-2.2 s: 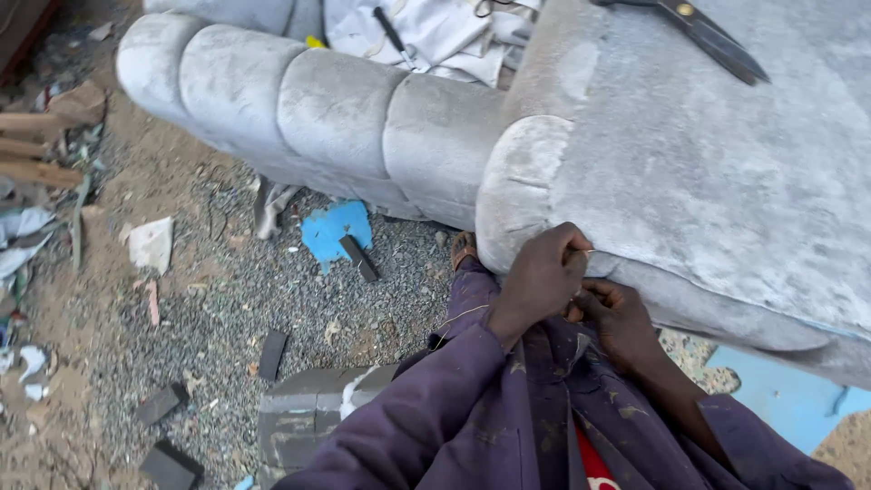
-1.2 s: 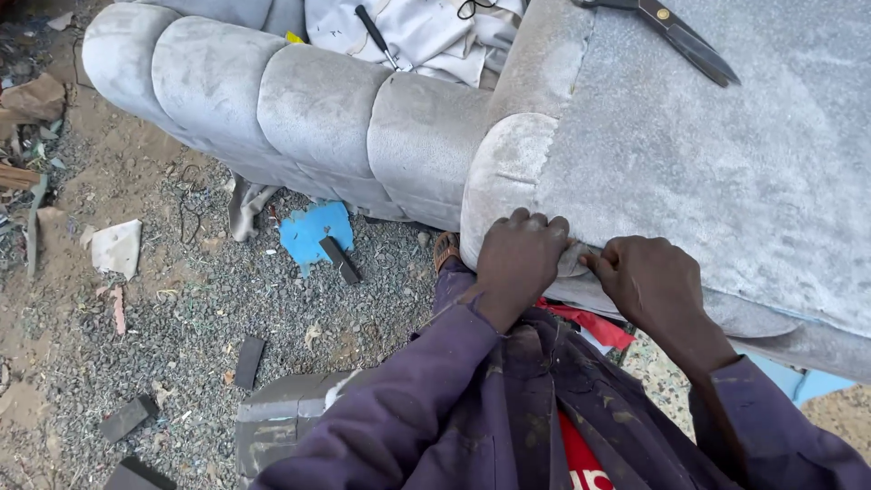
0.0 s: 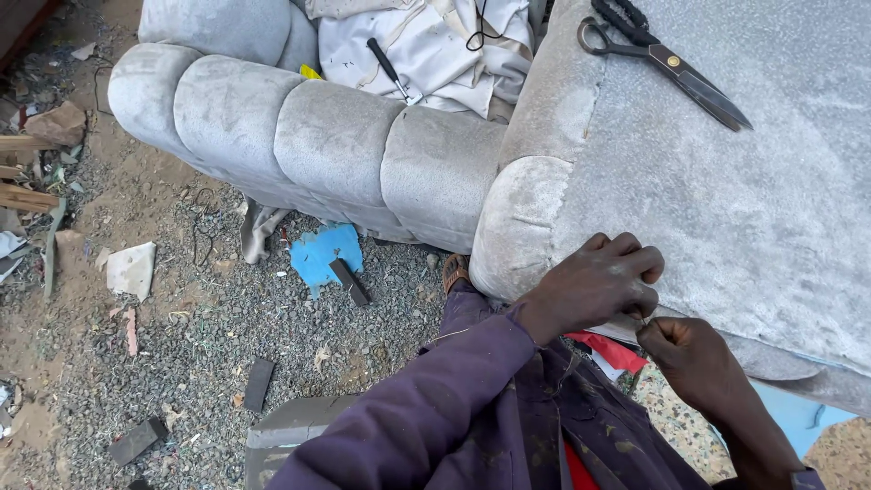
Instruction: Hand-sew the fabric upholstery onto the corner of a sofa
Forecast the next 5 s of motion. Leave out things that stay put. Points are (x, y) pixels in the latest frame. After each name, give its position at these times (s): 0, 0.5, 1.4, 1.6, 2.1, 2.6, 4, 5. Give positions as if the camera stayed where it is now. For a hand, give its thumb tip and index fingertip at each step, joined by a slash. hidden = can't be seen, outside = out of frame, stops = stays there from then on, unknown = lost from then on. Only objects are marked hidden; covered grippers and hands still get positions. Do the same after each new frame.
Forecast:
curved needle with tan thread: (644, 323) (644, 322) (652, 320) (655, 318) (653, 323) (638, 321) hidden (560, 398)
left hand: (648, 325)/(630, 316) (646, 316)/(629, 313) (642, 312)/(629, 307) (638, 313)/(628, 306) (648, 315)/(634, 309) (637, 321)/(627, 310) (613, 362)/(649, 346) (489, 347)/(498, 336)
right hand: (641, 335)/(675, 358) (643, 337)/(675, 361) (651, 336)/(681, 358) (649, 333)/(679, 356) (653, 338)/(679, 361) (631, 328)/(656, 368) (678, 365)/(661, 408) (674, 410)/(674, 445)

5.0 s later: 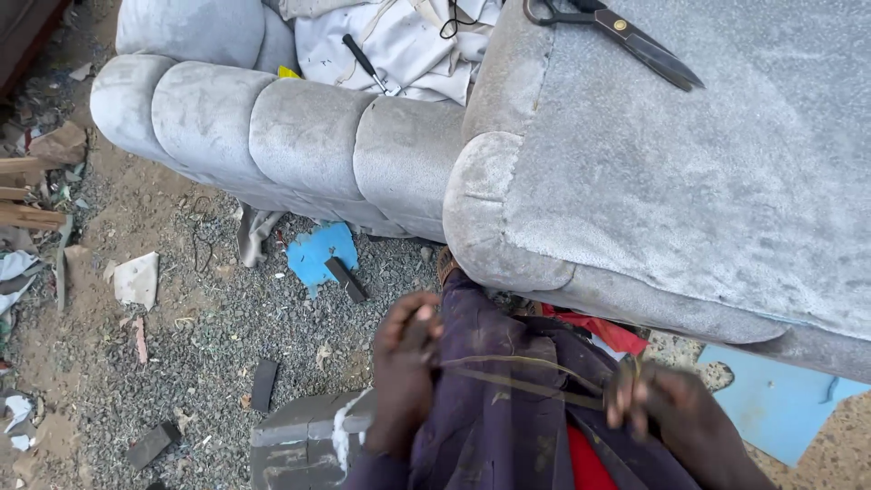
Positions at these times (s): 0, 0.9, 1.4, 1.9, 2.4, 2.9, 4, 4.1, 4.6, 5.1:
curved needle with tan thread: (510, 365) (449, 390) (476, 275) (515, 239) (534, 256) (540, 254) (538, 253) (537, 254) (545, 261) (546, 259)
left hand: (438, 318)/(445, 306) (241, 428)/(233, 416) (449, 271)/(465, 260) (508, 246)/(506, 249) (523, 266)/(523, 262) (525, 268)/(529, 267) (522, 257)/(531, 256) (525, 256)/(532, 257) (537, 262)/(543, 262) (531, 264)/(541, 262)
right hand: (627, 371)/(630, 406) (578, 282)/(557, 291) (643, 249)/(631, 280) (596, 282)/(561, 301) (575, 297)/(546, 313) (574, 296)/(548, 318) (564, 295)/(544, 322) stops

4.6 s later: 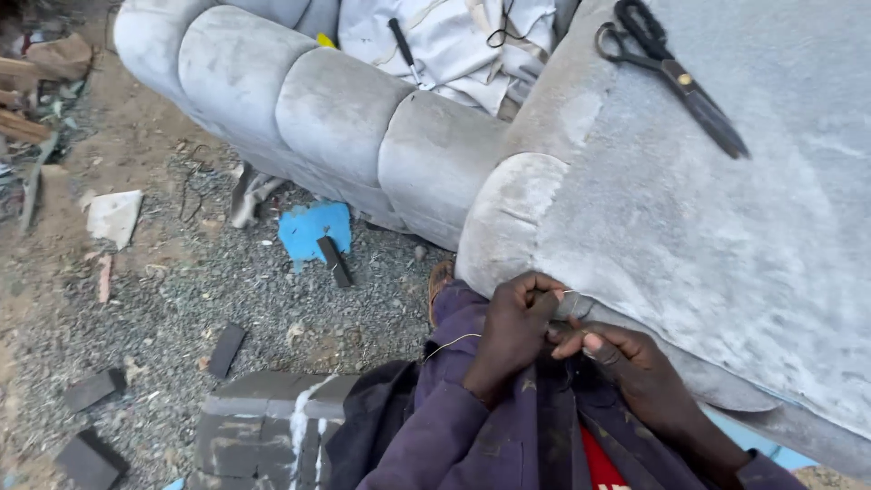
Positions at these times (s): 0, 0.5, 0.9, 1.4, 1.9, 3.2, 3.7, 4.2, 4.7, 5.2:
curved needle with tan thread: (570, 293) (571, 291) (589, 294) (571, 288) (583, 286) (606, 291) (562, 307) (483, 368) (578, 286) (577, 287)
left hand: (562, 291)/(567, 293) (554, 292)/(564, 293) (576, 286)/(580, 292) (549, 292)/(555, 291) (575, 280)/(567, 290) (598, 298)/(610, 273) (545, 339)/(561, 332) (380, 370)/(387, 362) (563, 290)/(569, 285) (561, 294)/(568, 288)
right hand: (587, 334)/(560, 352) (587, 333)/(559, 352) (590, 331)/(564, 348) (551, 354)/(537, 344) (546, 342)/(546, 355) (614, 301)/(632, 336) (618, 360)/(591, 352) (582, 327)/(558, 329) (576, 325)/(558, 316) (573, 324)/(555, 319)

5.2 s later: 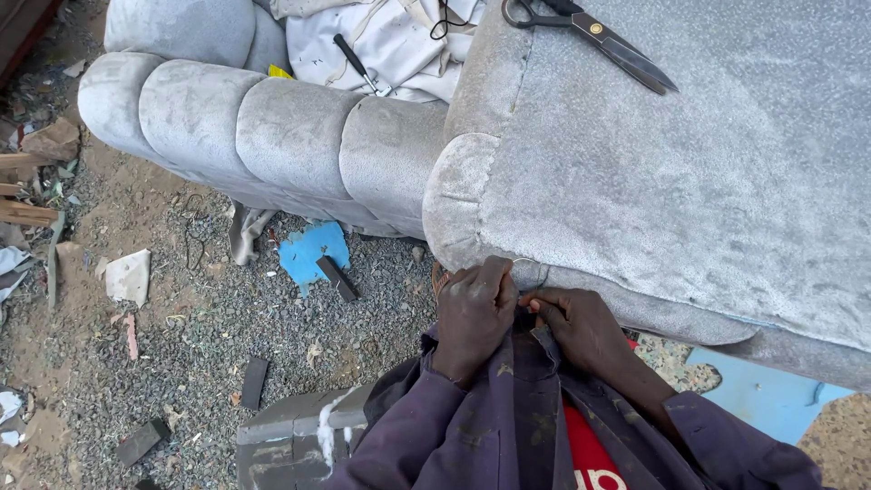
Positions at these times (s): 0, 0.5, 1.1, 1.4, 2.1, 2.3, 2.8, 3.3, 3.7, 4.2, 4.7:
curved needle with tan thread: (527, 260) (523, 265) (520, 268) (566, 289) (493, 308) (439, 358) (486, 295) (526, 270) stops
left hand: (507, 270)/(512, 263) (502, 272)/(518, 265) (507, 273)/(500, 271) (533, 271)/(530, 269) (444, 320)/(459, 324) (354, 367)/(369, 372) (445, 301)/(459, 290) (505, 280)/(509, 271) (507, 281)/(513, 276) (510, 267)/(520, 267) (517, 272)/(526, 270)
right hand: (533, 297)/(518, 295) (533, 296)/(518, 303) (528, 360)/(522, 347) (576, 260)/(590, 302) (540, 318)/(519, 305) (534, 301)/(507, 293) (579, 276)/(555, 301) (607, 298)/(582, 325) (571, 312)/(550, 341) (563, 308)/(550, 343) (553, 308)/(544, 342)

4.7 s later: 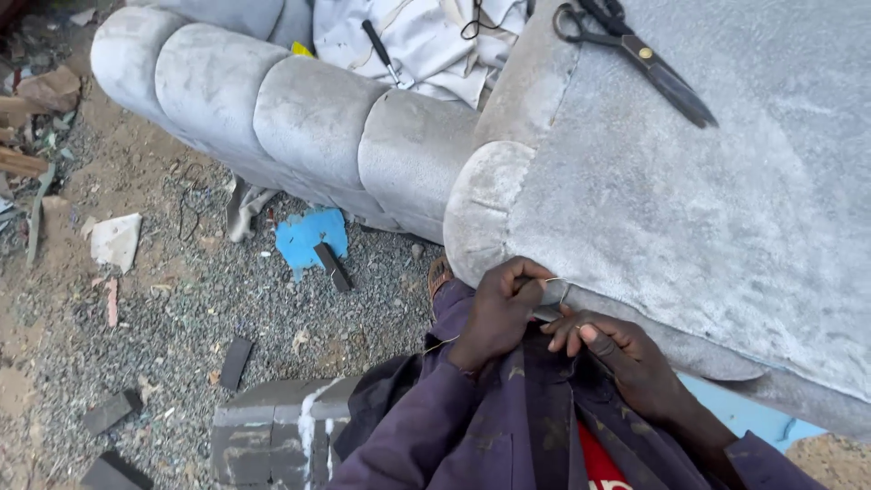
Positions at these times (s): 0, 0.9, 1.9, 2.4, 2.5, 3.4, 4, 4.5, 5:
curved needle with tan thread: (555, 280) (558, 279) (555, 275) (566, 275) (578, 276) (579, 274) (509, 332) (456, 377) (535, 324)
left hand: (543, 283)/(551, 283) (541, 277)/(553, 279) (528, 274)/(525, 273) (560, 266)/(549, 268) (571, 273)/(567, 269) (565, 271)/(558, 262) (654, 357)/(677, 352) (383, 369)/(396, 372) (492, 319)/(498, 310)
right hand: (583, 325)/(567, 358) (586, 324)/(569, 357) (527, 336)/(531, 353) (535, 335)/(528, 360) (538, 333)/(531, 353) (584, 270)/(598, 301) (664, 366)/(654, 401) (565, 323)/(543, 306) (649, 295)/(618, 316)

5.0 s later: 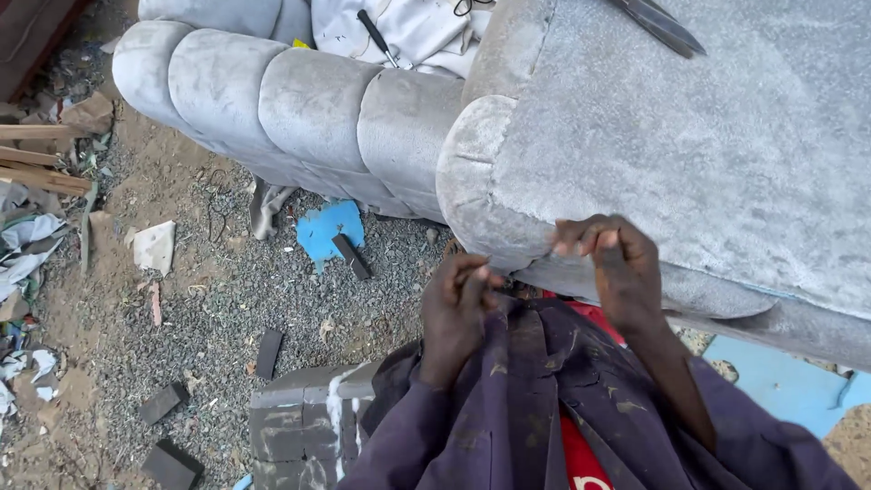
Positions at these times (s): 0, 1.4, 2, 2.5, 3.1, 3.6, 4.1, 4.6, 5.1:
curved needle with tan thread: (517, 269) hidden (564, 230) (527, 263) (487, 298) (513, 249) (547, 228) (543, 231) (567, 236)
left hand: (479, 270)/(485, 262) (555, 232)/(557, 230) (555, 231)/(545, 235) (592, 251)/(607, 241) (420, 309)/(434, 313) (490, 257)/(495, 247) (525, 235)/(531, 232) (519, 235)/(534, 229) (555, 236)/(557, 237)
right hand: (622, 226)/(597, 253) (584, 252)/(568, 279) (597, 284)/(584, 306) (602, 266)/(617, 294) (545, 273)/(523, 257) (603, 263)/(583, 276) (598, 280)/(580, 283) (584, 283)/(568, 287) (594, 294)/(582, 302)

